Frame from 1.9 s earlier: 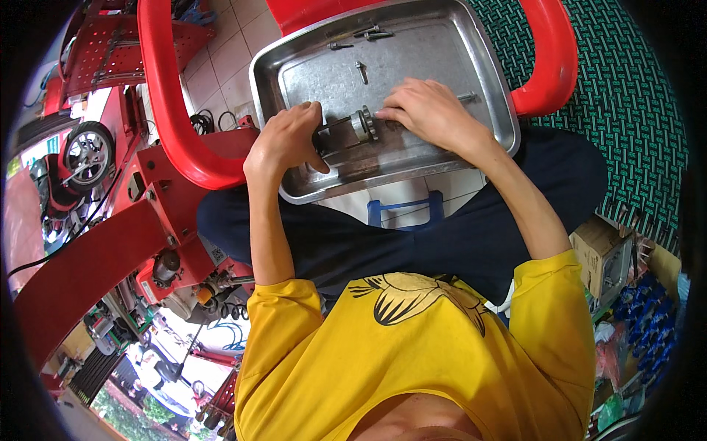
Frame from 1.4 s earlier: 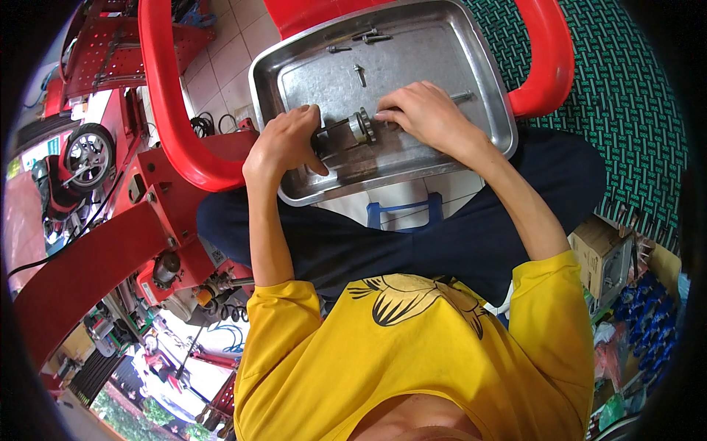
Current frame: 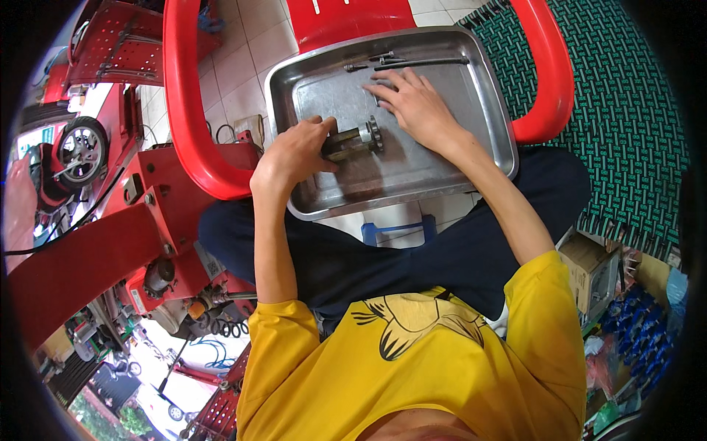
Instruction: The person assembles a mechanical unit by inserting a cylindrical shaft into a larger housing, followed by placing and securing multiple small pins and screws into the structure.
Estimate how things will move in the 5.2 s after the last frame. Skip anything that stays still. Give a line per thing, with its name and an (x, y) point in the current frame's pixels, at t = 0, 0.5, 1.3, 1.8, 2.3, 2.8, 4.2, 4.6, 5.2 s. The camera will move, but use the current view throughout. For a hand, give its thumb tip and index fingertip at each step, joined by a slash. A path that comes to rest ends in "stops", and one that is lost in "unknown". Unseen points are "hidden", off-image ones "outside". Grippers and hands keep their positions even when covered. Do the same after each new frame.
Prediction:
cylindrical metal housing with gear end: (353, 141) (351, 134) (314, 83) stops
small silver bolt: (376, 99) (380, 112) (382, 96) (386, 106) (378, 91) (370, 82) (375, 84) (379, 80) (381, 77)
left hand: (333, 167)/(329, 129) (347, 150)/(336, 124) (381, 103)/(372, 92) (385, 113)/(379, 102) (385, 100)/(375, 92) (376, 93)/(369, 87) (376, 85)/(375, 97) (371, 82)/(374, 95) (373, 85)/(371, 87)
right hand: (382, 105)/(374, 89) (383, 107)/(391, 97) (391, 94)/(396, 91) (391, 99)/(399, 98) (381, 85)/(387, 94) (375, 80)/(379, 82) (382, 89)/(386, 78) (382, 81)/(385, 72) (384, 80)/(386, 70)

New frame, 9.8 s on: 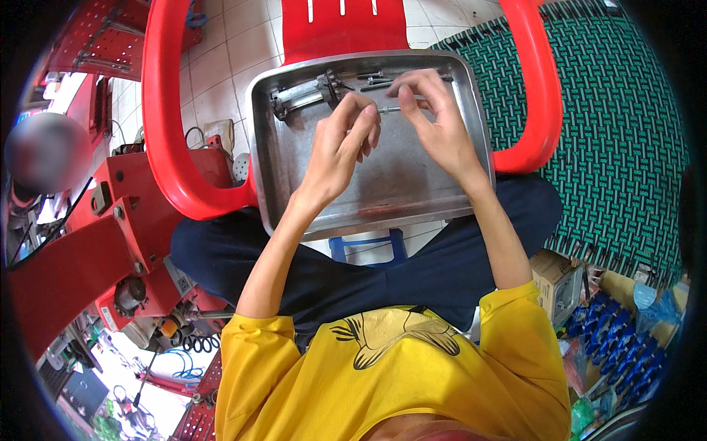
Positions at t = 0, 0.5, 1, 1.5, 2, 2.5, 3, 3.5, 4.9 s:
long thin metal shaft: (387, 85) (387, 85) (387, 85) (387, 85) (387, 85) (387, 85) (387, 85) (396, 90) (401, 90)
small silver bolt: (387, 110) (387, 108) (385, 107) (383, 107) (376, 103) (376, 104) (381, 128) (390, 119) (390, 119)
small steel bolt: (346, 87) (346, 87) (346, 87) (346, 87) (346, 87) (346, 87) (346, 87) (346, 87) (378, 104)
small silver nut: (386, 110) (387, 108) (388, 106) (392, 107) (387, 102) (388, 102) (385, 134) stops
right hand: (382, 109)/(388, 93) (382, 113)/(384, 94) (385, 106)/(389, 91) (382, 119)/(391, 86) (383, 113)/(395, 74) (386, 115)/(393, 80) (395, 93)/(397, 73) (379, 96)/(383, 76) (385, 91)/(391, 84)

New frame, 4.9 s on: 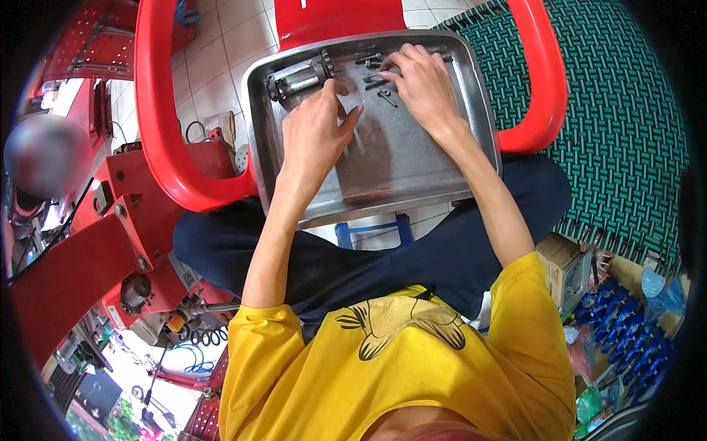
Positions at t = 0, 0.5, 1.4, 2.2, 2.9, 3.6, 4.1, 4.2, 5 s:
small steel bolt: (376, 85) (390, 92) (391, 93) (390, 93) (388, 89) stops
left hand: (360, 110)/(343, 94) (373, 93)/(378, 106) (375, 97)/(370, 101) (374, 96)/(371, 94) (368, 92)/(365, 93) (364, 89)/(363, 91) (365, 88)/(366, 91) (365, 88)/(366, 92) (381, 94)/(376, 99)
right hand: (384, 73)/(390, 66) (401, 95)/(405, 86) (391, 92)/(390, 84) (386, 100)/(387, 86) (388, 89)/(388, 76) (387, 87)/(387, 79) (382, 105)/(389, 69) (384, 106)/(390, 71) (387, 87)/(383, 85)

